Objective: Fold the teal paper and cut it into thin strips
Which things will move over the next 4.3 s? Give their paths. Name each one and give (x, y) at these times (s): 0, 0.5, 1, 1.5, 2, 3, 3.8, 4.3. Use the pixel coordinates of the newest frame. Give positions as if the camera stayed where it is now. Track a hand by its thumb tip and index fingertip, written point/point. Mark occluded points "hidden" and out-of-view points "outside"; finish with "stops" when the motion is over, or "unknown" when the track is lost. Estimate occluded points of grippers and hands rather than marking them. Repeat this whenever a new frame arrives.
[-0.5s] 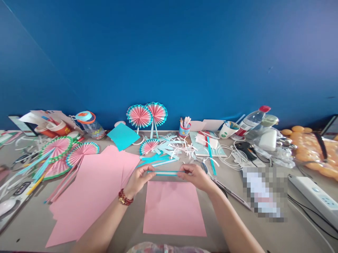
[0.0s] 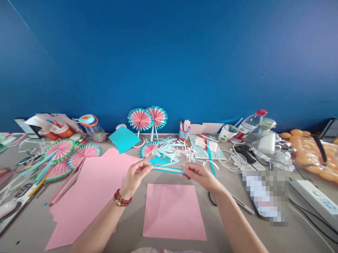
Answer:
thin teal paper strip: (168, 169) (173, 164) (171, 167) (169, 167) (168, 172) (164, 162) (156, 158) (162, 160)
white tape backing strip: hidden hidden hidden hidden hidden (176, 154) (190, 169) hidden
left hand: (152, 166)/(150, 170) (171, 165)/(168, 169) (168, 167)/(166, 171) (167, 167)/(166, 171) (167, 166)/(166, 171) (160, 165)/(160, 170) (150, 157)/(149, 163) (158, 160)/(157, 167)
right hand: (184, 169)/(188, 177) (177, 167)/(173, 160) (177, 167)/(174, 168) (176, 166)/(172, 167) (174, 167)/(170, 167) (181, 156)/(180, 159) (191, 150)/(187, 152) (167, 170)/(169, 153)

